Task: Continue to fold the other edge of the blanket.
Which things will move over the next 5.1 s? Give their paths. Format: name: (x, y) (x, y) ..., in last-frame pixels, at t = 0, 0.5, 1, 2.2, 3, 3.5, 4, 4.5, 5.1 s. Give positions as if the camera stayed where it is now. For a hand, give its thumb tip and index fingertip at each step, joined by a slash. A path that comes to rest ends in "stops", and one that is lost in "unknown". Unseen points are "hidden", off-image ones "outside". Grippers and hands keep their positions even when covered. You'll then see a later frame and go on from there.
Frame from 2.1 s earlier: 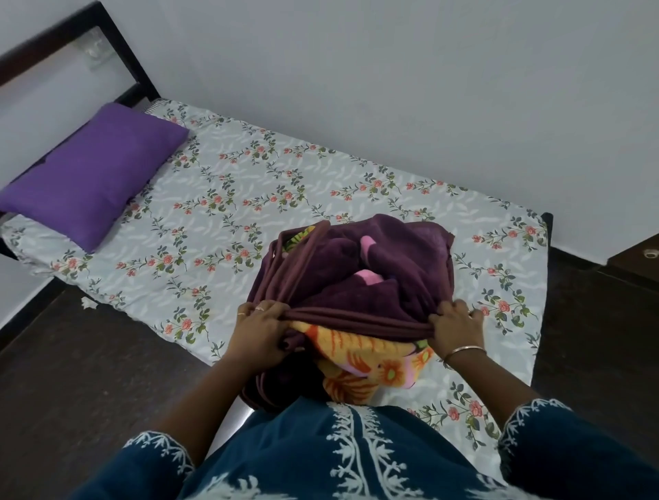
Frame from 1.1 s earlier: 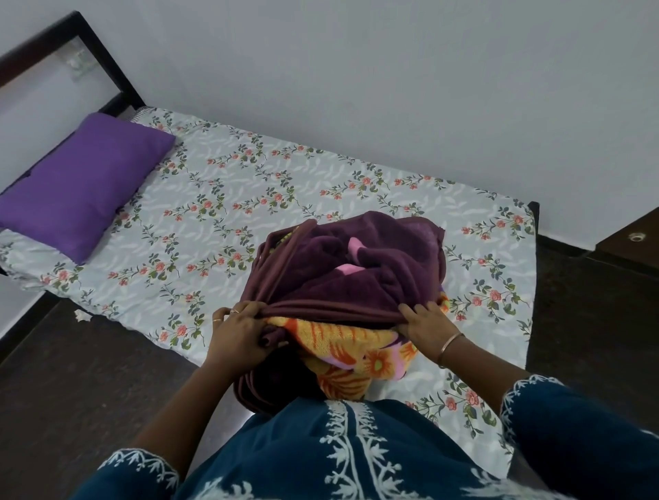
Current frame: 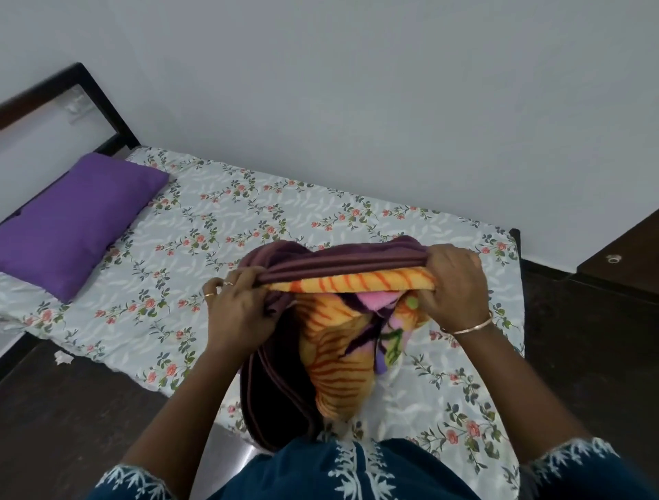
purple floral blanket: (329, 325) (366, 232) (376, 326) (379, 346) (365, 323) (363, 327) (367, 336) (372, 339) (367, 338)
left hand: (288, 297)/(269, 304) (275, 132)/(249, 141) (313, 273)/(300, 261) (372, 313)/(359, 291) (333, 290)/(317, 261) (332, 315)/(313, 292) (326, 331)/(304, 308) (319, 334)/(299, 316) (317, 322)/(294, 311)
right hand: (424, 279)/(427, 264) (497, 133)/(530, 69) (428, 252)/(429, 244) (414, 342)/(425, 326) (418, 315)/(429, 303) (391, 317)/(390, 316) (443, 324)/(439, 317) (390, 399)/(406, 385) (446, 384)/(427, 355)

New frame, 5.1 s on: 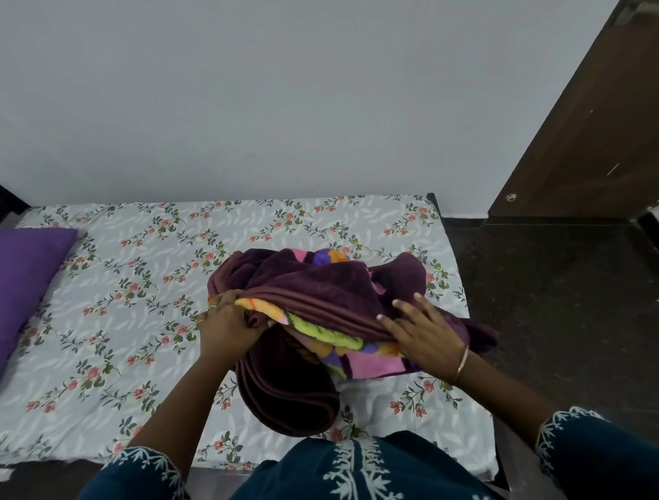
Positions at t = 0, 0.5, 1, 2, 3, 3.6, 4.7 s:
purple floral blanket: (324, 322) (326, 324) (327, 319) (317, 296) (312, 310) (307, 313) (302, 314)
left hand: (274, 323)/(249, 321) (282, 324)/(253, 328) (274, 327)/(248, 317) (302, 338)/(282, 339) (292, 306)/(276, 307) (288, 319)/(270, 319) (291, 336)/(279, 343)
right hand: (402, 337)/(380, 318) (404, 276)/(392, 277) (367, 392)/(374, 373) (341, 279)/(354, 292) (371, 352)/(367, 349) (348, 319)/(354, 307) (313, 312)/(323, 298)

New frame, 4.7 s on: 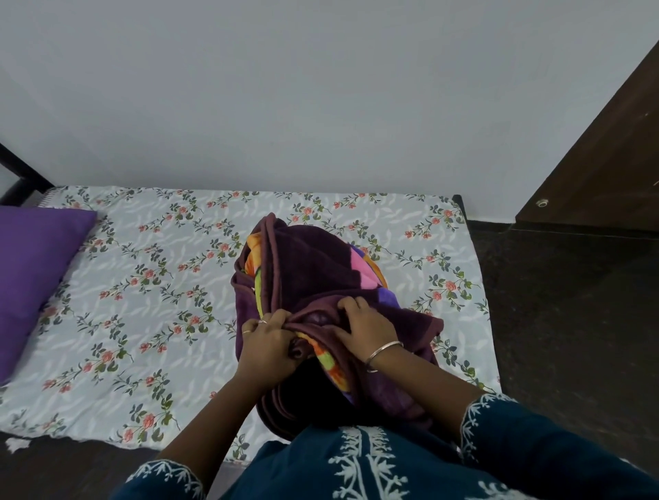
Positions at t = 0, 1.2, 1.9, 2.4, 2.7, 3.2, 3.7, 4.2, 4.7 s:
purple floral blanket: (319, 325) (323, 318) (322, 318) (334, 322) (334, 319) (331, 313) (333, 316) stops
left hand: (307, 349)/(293, 354) (314, 291)/(285, 290) (315, 306)/(290, 306) (322, 323)/(308, 313) (329, 335)/(314, 331) (334, 354)/(322, 354) (341, 352)/(328, 352) (331, 355)/(321, 348) (333, 355)/(320, 342)
right hand: (330, 324)/(342, 309) (389, 383)/(360, 354) (360, 372)/(353, 367) (431, 332)/(420, 316) (373, 317)/(365, 308) (342, 312)/(349, 296) (339, 339)/(345, 320) (404, 266)/(408, 266) (357, 380)/(359, 367)

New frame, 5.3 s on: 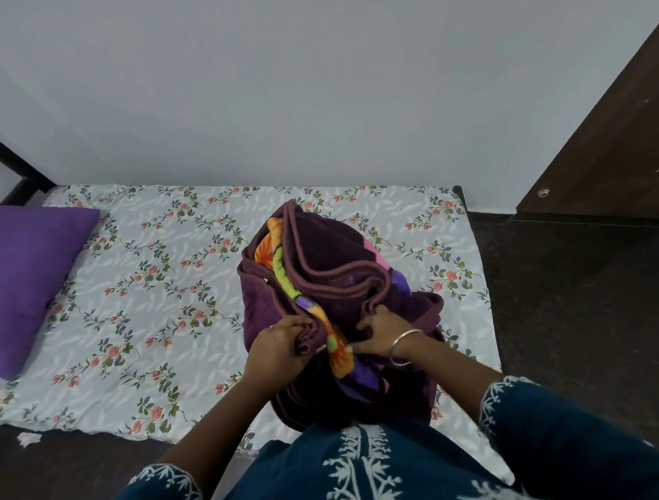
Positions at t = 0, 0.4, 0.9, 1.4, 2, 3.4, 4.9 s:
purple floral blanket: (332, 309) (332, 316) (345, 310) (344, 303) (349, 301) (340, 303) (357, 324)
left hand: (323, 349)/(309, 338) (318, 358)/(299, 354) (355, 327)/(339, 324) (317, 294)/(300, 277) (301, 257)/(292, 256) (273, 267)/(261, 273) (344, 316)/(332, 298)
right hand: (345, 357)/(357, 337) (364, 323)/(372, 333) (345, 292)/(353, 300) (452, 290)/(437, 283) (396, 358)/(425, 343) (415, 357)/(425, 316) (512, 450)/(452, 408)

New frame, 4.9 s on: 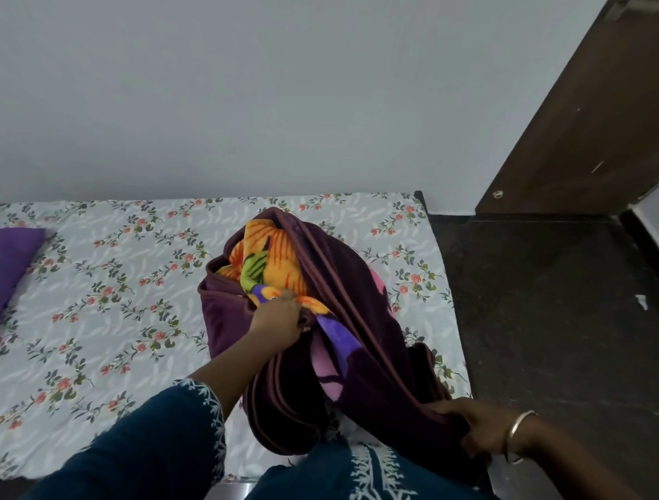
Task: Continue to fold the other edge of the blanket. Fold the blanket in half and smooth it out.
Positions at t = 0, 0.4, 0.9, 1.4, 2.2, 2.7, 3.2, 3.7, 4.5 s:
purple floral blanket: (319, 335) (327, 329) (338, 329) (333, 343) (319, 348) (311, 336) (232, 103) outside (335, 241)
left hand: (307, 328)/(295, 311) (310, 317)/(307, 309) (338, 312)/(341, 310) (323, 352)/(332, 342) (307, 350)/(301, 334) (250, 279)/(252, 271) outside outside (369, 320)/(372, 296)
right hand: (469, 449)/(412, 413) (488, 442)/(434, 406) (462, 474)/(483, 469) (418, 420)/(420, 362) (381, 385)/(376, 376) (342, 322)/(331, 312) outside outside (360, 292)/(353, 302)

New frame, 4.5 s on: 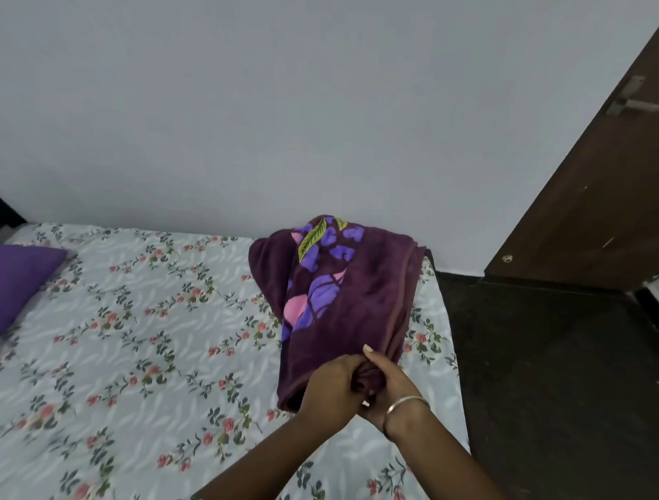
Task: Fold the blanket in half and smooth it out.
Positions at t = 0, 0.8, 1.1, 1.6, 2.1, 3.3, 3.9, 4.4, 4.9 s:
purple floral blanket: (340, 299) (348, 311) (377, 327) (340, 351) (350, 365) outside (331, 362) hidden hidden
left hand: (367, 386)/(372, 360) (324, 325)/(321, 333) (285, 342)/(269, 347) (222, 406)/(203, 408) (250, 442)/(244, 427) outside (245, 278)/(252, 275) unknown
right hand: (360, 354)/(352, 363) (421, 402)/(410, 376) (497, 455)/(499, 446) (444, 487)/(434, 471) (434, 425)/(428, 445) outside (420, 294)/(414, 291) unknown

